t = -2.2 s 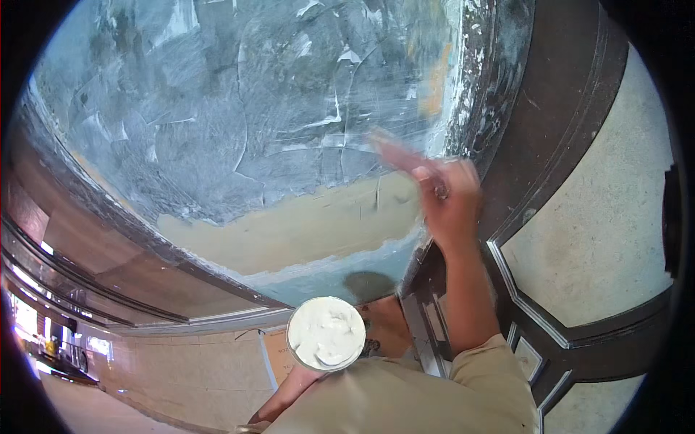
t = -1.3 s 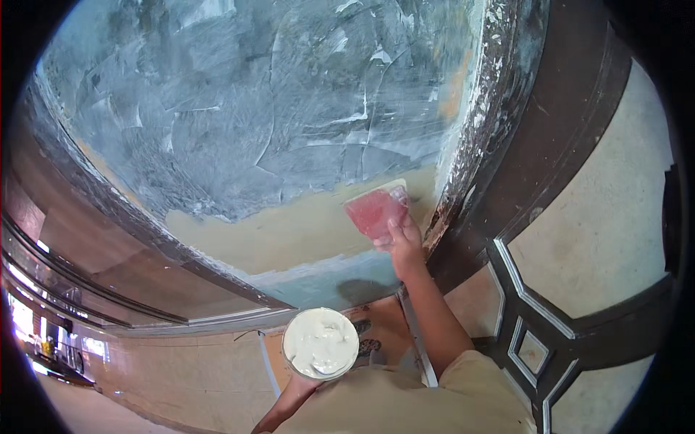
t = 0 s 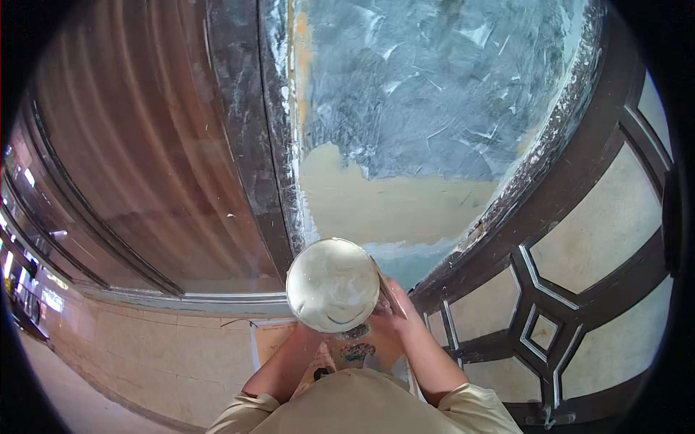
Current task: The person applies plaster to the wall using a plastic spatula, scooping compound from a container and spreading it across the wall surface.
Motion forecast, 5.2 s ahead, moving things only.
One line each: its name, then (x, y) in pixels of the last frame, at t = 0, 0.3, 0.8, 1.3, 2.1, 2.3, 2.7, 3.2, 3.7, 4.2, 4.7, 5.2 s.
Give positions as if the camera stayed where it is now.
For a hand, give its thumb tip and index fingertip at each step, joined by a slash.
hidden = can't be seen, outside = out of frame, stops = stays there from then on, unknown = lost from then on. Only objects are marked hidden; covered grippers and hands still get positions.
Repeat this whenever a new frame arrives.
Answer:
round container of white plaster: (332, 285) (340, 297) (331, 314) hidden hidden hidden (378, 329) hidden hidden hidden hidden hidden
red plastic spatula: (387, 291) (388, 287) (397, 282) (454, 248) (434, 259) (456, 227) (442, 244) (423, 256) (411, 267) (413, 259) (416, 256) (417, 252)
left hand: (314, 281)/(337, 269) (323, 284)/(345, 274) (312, 310)/(332, 295) unknown
right hand: (381, 279)/(365, 278) (380, 276)/(369, 270) (415, 281)/(409, 279) (465, 257)/(460, 253) (443, 256)/(440, 256) (465, 226)/(458, 226) (451, 245)/(446, 242) (430, 256)/(424, 255) (417, 267)/(411, 266) (420, 260)/(416, 260) (426, 256)/(421, 256) (428, 251)/(423, 253)

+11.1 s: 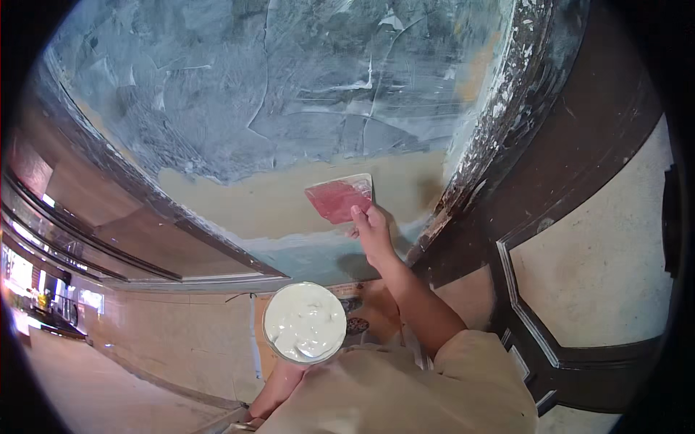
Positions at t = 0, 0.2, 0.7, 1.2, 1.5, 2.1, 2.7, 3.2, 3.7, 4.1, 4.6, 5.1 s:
round container of white plaster: (304, 322) (301, 325) hidden hidden hidden hidden hidden hidden hidden hidden (240, 325) (223, 324)
red plastic spatula: (340, 197) (355, 269) (356, 262) (371, 230) (382, 232) (399, 234) (392, 235) (389, 262) (340, 225) (308, 233) (265, 239) (262, 243)
right hand: (356, 214)/(349, 216) (361, 272)/(358, 271) (363, 264)/(360, 264) (382, 233)/(377, 233) (395, 243)/(389, 241) (412, 241)/(406, 242) (407, 245)/(400, 243) (396, 266)/(394, 268) (347, 229)/(341, 224) (317, 229)/(319, 230) (274, 230)/(275, 231) (273, 243)/(272, 241)

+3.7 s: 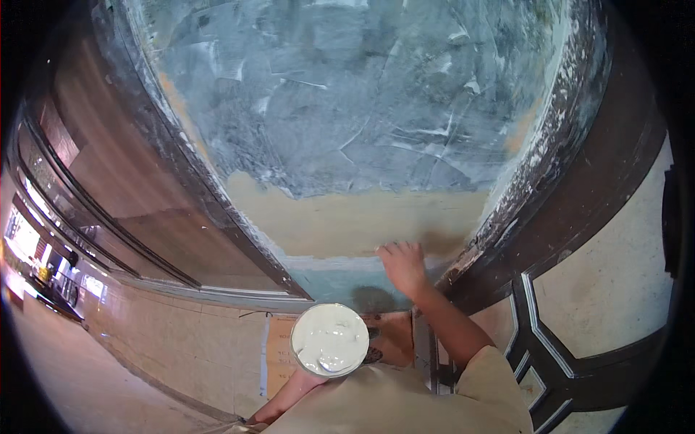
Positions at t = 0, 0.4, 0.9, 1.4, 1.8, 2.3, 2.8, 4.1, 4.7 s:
round container of white plaster: hidden hidden (274, 338) (253, 337) (247, 336) (247, 337) (246, 333) (256, 315) (259, 318)
red plastic spatula: (380, 251) (353, 255) (313, 257) (306, 261) (245, 207) (251, 174) (206, 162) (264, 314) (264, 305)
right hand: (385, 255)/(381, 250) (362, 252)/(364, 253) (324, 249)/(324, 250) (317, 262)/(317, 260) (266, 219)/(259, 214) (265, 188)/(260, 173) (218, 163)/(214, 152) (266, 301)/(267, 283) (274, 289)/(269, 269)

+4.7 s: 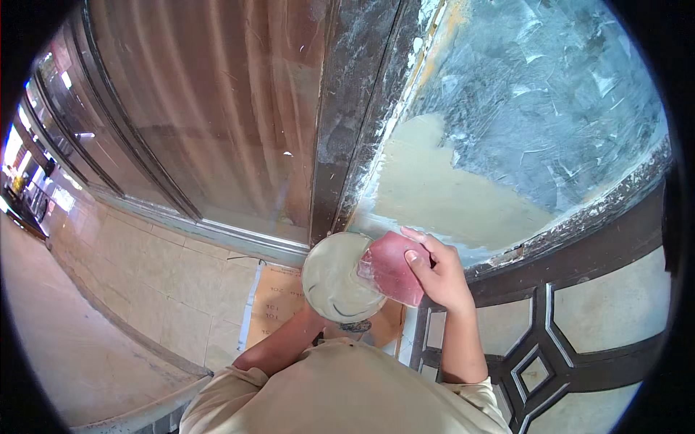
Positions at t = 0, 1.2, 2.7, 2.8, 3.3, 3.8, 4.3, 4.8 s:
round container of white plaster: (342, 278) (374, 271) (367, 272) (362, 269) (343, 260) (326, 261) (322, 259) (319, 264)
red plastic spatula: (393, 268) (451, 268) (479, 177) (470, 172) (436, 135) (441, 116) (452, 115) (396, 186)
left hand: (328, 263)/(357, 253) (364, 262)/(377, 245) (363, 273)/(372, 255) (369, 275)/(371, 253) (362, 285)/(351, 247) (305, 254)/(328, 245) (305, 257)/(329, 244) (299, 259)/(327, 251)
right hand: (414, 253)/(411, 229) (464, 271)/(469, 263) (488, 181)/(493, 173) (480, 175)/(488, 169) (451, 140)/(466, 137) (458, 123)/(476, 124) (457, 128)/(475, 131) (416, 182)/(426, 179)

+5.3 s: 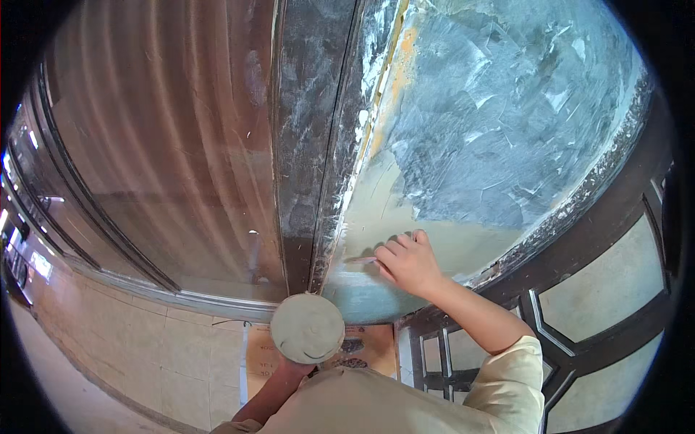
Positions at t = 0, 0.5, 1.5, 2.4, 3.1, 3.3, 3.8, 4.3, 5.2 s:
red plastic spatula: (364, 259) (371, 243) (356, 284) (458, 204) (383, 269) (442, 211) (402, 229) (379, 272) (409, 230)
right hand: (383, 251)/(390, 248) (392, 238)/(398, 234) (380, 281)/(380, 276) (453, 224)/(452, 222) (409, 266)/(409, 261) (448, 229)/(444, 223) (420, 240)/(420, 236) (393, 276)/(390, 274) (422, 248)/(422, 240)

